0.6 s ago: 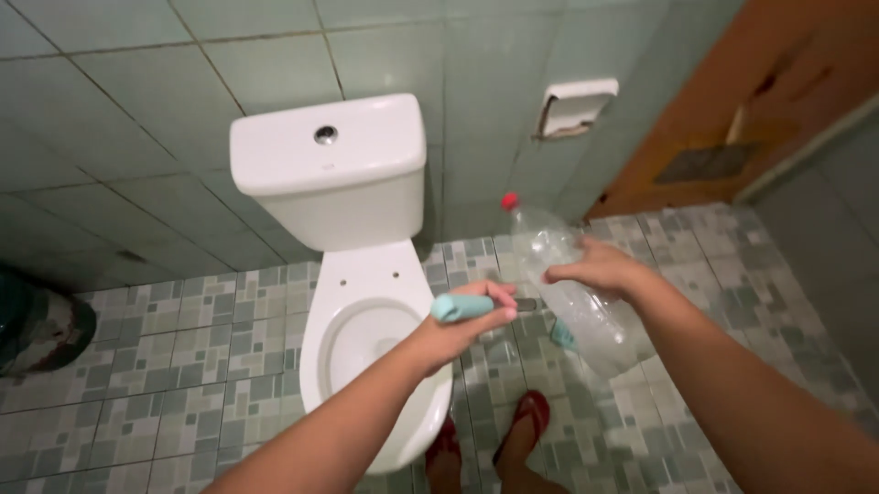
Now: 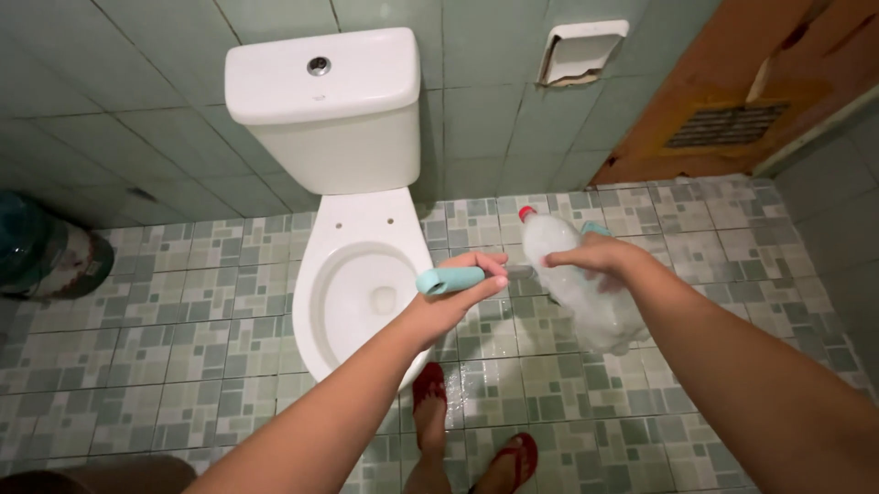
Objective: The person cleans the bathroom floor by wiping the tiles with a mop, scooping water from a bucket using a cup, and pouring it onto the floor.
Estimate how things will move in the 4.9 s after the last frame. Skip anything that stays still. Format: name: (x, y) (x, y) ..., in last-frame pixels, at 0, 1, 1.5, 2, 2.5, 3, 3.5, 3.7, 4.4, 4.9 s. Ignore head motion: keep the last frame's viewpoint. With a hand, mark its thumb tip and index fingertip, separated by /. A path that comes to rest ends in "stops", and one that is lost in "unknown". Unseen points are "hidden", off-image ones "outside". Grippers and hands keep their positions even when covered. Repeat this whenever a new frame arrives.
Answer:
clear plastic bottle with red cap: (580, 281) outside outside outside (625, 17) outside outside outside outside hidden
teal flat mop with metal pole: (474, 277) (823, 370) (855, 377) (721, 265) (512, 234) (402, 200) (389, 173) (398, 168) (677, 312) (761, 394)
left hand: (501, 281)/(501, 279) outside outside (782, 215)/(755, 217) (497, 161)/(498, 161) (362, 115)/(356, 101) (361, 98)/(352, 85) (370, 90)/(365, 84) (655, 303)/(684, 281) (806, 398)/(771, 418)
right hand: (549, 264)/(577, 259) outside/(868, 454) outside (841, 245)/outside (549, 117)/(606, 17) (364, 52)/outside (352, 44)/outside (375, 66)/(425, 2) (689, 279)/(671, 280) (756, 404)/(734, 393)

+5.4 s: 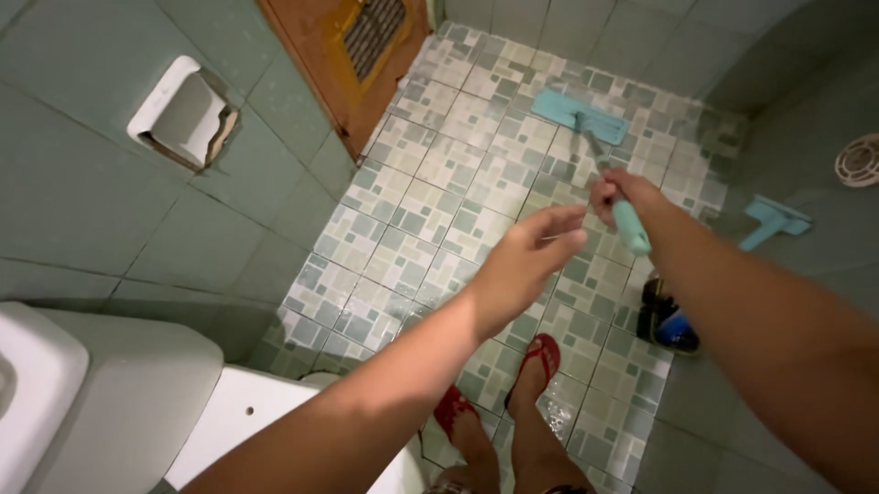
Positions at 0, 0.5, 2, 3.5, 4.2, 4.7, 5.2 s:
teal flat mop with metal pole: (600, 162) (609, 195) (702, 195) (664, 239) (717, 196) (747, 211) (768, 194)
left hand: (581, 237)/(582, 210) (550, 241)/(550, 263) (665, 267)/(681, 234) (593, 347)/(643, 323) (604, 306)/(648, 289) (639, 259)/(684, 243) (690, 242)/(718, 240)
right hand: (604, 173)/(604, 177) (622, 198)/(627, 205) (732, 201)/(725, 209) (712, 245)/(688, 244) (774, 209)/(753, 212) (809, 229)/(792, 227) (790, 223)/(790, 234)

